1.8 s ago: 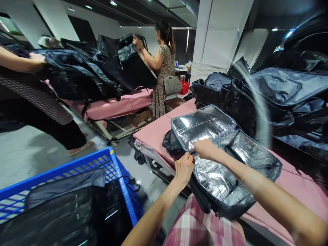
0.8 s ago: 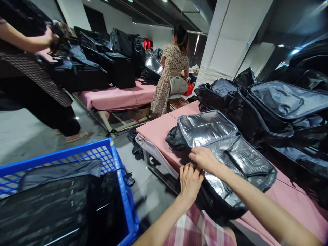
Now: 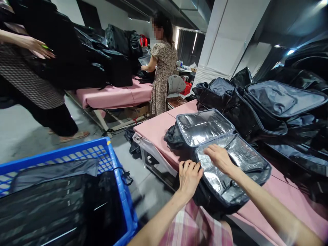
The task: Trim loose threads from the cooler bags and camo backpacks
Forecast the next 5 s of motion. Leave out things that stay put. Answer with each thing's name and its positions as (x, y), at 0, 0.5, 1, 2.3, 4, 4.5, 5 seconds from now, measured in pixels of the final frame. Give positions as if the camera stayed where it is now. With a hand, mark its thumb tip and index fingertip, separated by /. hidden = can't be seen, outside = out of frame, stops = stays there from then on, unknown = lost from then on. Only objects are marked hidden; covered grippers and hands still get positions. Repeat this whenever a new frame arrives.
black cooler bag with silver lining: (218, 157) (218, 158) (214, 159) (210, 158) hidden hidden hidden
left hand: (201, 168)/(201, 163) (209, 171)/(208, 162) (213, 173)/(216, 168) (214, 176)/(214, 167) unknown
right hand: (208, 153)/(205, 154) (202, 152)/(202, 153) (198, 156)/(201, 159) (192, 154)/(195, 158) unknown

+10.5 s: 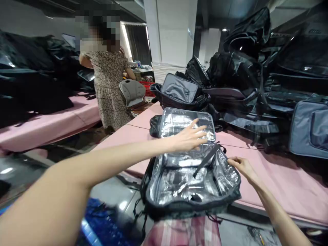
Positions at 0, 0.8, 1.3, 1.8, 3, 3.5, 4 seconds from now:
black cooler bag with silver lining: (190, 164) (205, 150) (201, 184) (203, 190) (204, 192) (204, 190) (202, 189)
small black thread snips: hidden hidden hidden (207, 244) outside outside outside
left hand: (199, 148)/(208, 143) (150, 172)/(152, 154) (157, 212)/(150, 192) outside outside outside outside
right hand: (230, 160)/(230, 161) (243, 184)/(246, 189) (245, 227)/(249, 219) outside/(205, 240) outside/(201, 244) outside/(198, 245) outside/(198, 245)

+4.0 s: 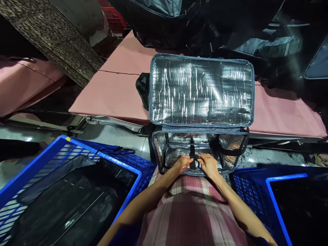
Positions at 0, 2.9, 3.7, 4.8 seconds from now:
black cooler bag with silver lining: (200, 123) (202, 121) (194, 120) (200, 94)
small black thread snips: (197, 158) (197, 164) hidden (252, 122)
right hand: (200, 158)/(198, 156) (198, 165)/(196, 164) (292, 179)/(277, 169) (236, 122)/(236, 120)

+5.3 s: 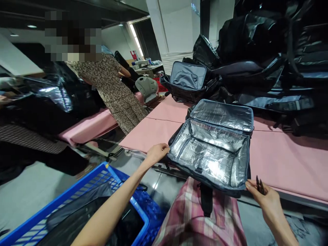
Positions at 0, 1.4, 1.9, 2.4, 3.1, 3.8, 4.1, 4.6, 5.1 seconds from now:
black cooler bag with silver lining: (213, 145) (215, 154) (209, 164) (210, 172) (210, 171) (209, 170) (210, 169) (212, 170) (213, 169)
small black thread snips: (260, 187) (284, 214) (268, 166) (255, 160) (226, 146) (216, 147) (217, 146) hidden hidden
left hand: (171, 149)/(169, 151) (173, 191)/(172, 197) (163, 225)/(170, 216) (216, 150)/(215, 152) unknown
right hand: (247, 183)/(247, 180) (265, 209)/(267, 207) (263, 170)/(261, 159) (250, 162)/(250, 164) (226, 149)/(226, 143) (220, 145)/(222, 147) (222, 143)/(224, 146) (231, 147)/(227, 148) (232, 149)/(232, 151)

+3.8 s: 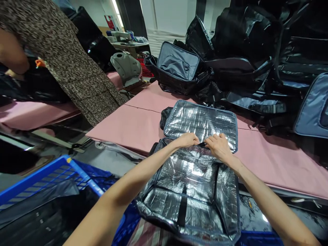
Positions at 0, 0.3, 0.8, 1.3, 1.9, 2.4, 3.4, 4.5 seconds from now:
black cooler bag with silver lining: (194, 167) (195, 167) (197, 167) (198, 167) (193, 168) (196, 173) stops
left hand: (199, 143)/(196, 147) (198, 145)/(198, 144) (204, 147)/(203, 149) (181, 147)/(184, 144) (178, 146)/(183, 143) (194, 157)/(196, 157) (199, 155)/(199, 157) (194, 155)/(194, 158)
right hand: (207, 143)/(208, 144) (209, 141)/(210, 143) (218, 145)/(213, 147) (218, 148)/(218, 149) (210, 153)/(203, 152) (212, 165)/(208, 163) (217, 164)/(217, 163) (206, 161)/(206, 162)

